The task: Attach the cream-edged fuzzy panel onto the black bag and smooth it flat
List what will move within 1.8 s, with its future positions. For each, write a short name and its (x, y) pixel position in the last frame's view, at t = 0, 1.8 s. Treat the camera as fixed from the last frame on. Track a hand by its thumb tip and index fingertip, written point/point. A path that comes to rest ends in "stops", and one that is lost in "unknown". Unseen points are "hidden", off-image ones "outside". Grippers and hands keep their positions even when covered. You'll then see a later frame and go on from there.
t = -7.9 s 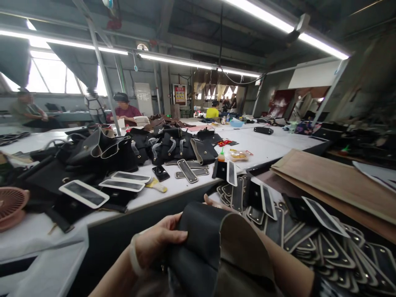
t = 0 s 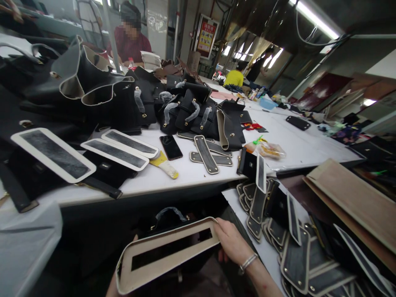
black leather bag with beige lining: (170, 256) (184, 253)
right hand: (214, 222)/(212, 233) (217, 237)/(215, 228)

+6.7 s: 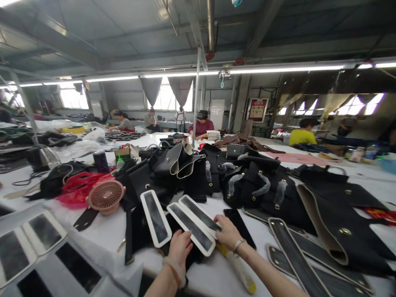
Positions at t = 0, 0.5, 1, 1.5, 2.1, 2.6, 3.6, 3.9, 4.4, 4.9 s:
cream-edged fuzzy panel with black pocket: (191, 228) (194, 233) (198, 239) (164, 245) (203, 274) outside outside outside outside outside
cream-edged fuzzy panel with black pocket: (200, 214) (199, 211) (215, 228) (221, 231) (218, 235) stops
right hand: (219, 231)/(214, 225) (208, 219)/(210, 218) (209, 215)/(208, 217) (217, 219)/(218, 218) (204, 279)/(205, 236) outside outside outside outside outside

